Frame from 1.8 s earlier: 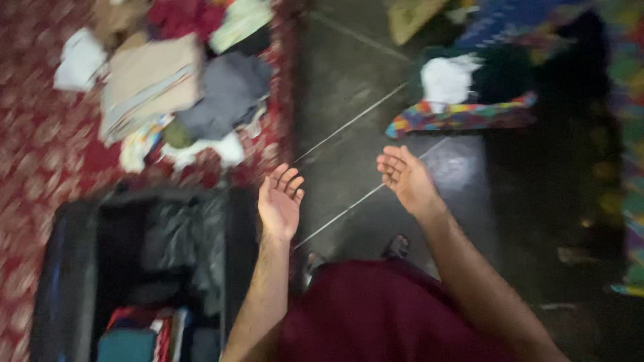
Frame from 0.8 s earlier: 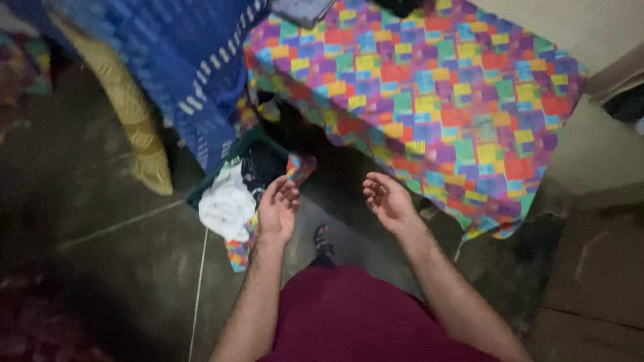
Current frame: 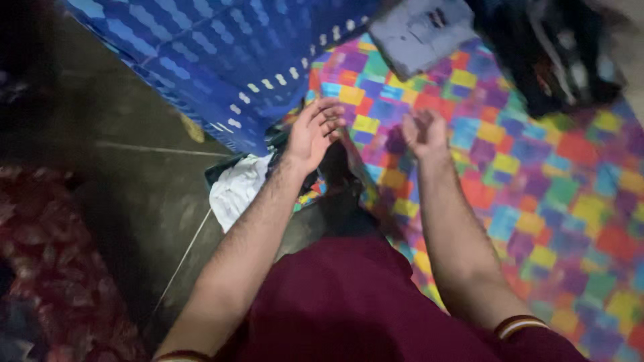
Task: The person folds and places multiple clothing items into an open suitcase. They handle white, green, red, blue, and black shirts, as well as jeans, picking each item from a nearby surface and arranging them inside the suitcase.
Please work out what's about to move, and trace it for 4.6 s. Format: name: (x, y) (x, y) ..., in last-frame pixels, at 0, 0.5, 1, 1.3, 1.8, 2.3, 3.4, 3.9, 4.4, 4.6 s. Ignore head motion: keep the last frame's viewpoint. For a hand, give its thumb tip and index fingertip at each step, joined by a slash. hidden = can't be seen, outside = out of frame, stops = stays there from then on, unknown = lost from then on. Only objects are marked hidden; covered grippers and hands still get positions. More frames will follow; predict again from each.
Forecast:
folded light blue collared shirt: (423, 33) (422, 33) (345, 88) (225, 203) outside outside outside outside outside outside
left hand: (313, 107)/(332, 106) (315, 71)/(333, 71) (267, 114)/(283, 108) (183, 235)/(185, 210) outside outside outside outside outside outside
right hand: (428, 108)/(418, 111) (422, 49)/(413, 51) (368, 99)/(355, 91) (265, 202)/(248, 201) outside outside outside outside outside outside

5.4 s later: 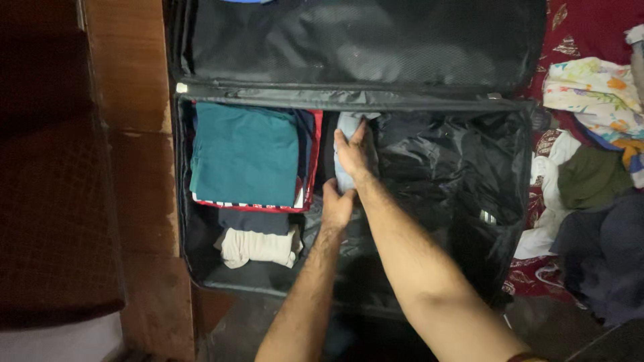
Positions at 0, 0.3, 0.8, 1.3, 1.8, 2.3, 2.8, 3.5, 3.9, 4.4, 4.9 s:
folded light blue collared shirt: (348, 149) (344, 146) (360, 147) (366, 140) stops
left hand: (350, 188)/(338, 180) (347, 181)/(341, 181) (343, 196)/(346, 194) (283, 280)/(325, 257) outside outside outside outside outside outside outside
right hand: (339, 129)/(367, 114) (359, 119)/(363, 112) (379, 151)/(383, 138) (446, 287)/(425, 259) outside outside outside outside outside outside outside

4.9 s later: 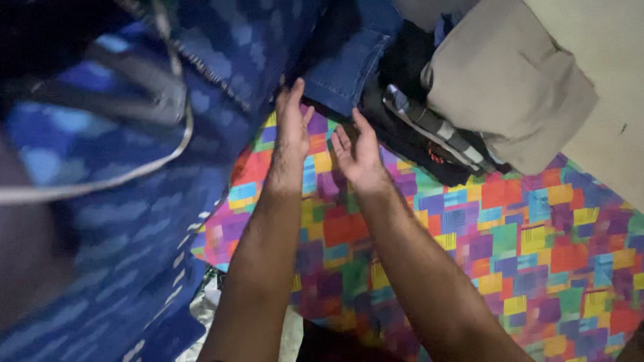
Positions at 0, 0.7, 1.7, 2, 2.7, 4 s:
folded blue jeans: (347, 58) (317, 123) outside outside outside outside
left hand: (299, 83)/(293, 80) (293, 156)/(284, 137) outside outside outside outside
right hand: (357, 112)/(348, 118) (343, 172)/(336, 165) outside outside outside outside

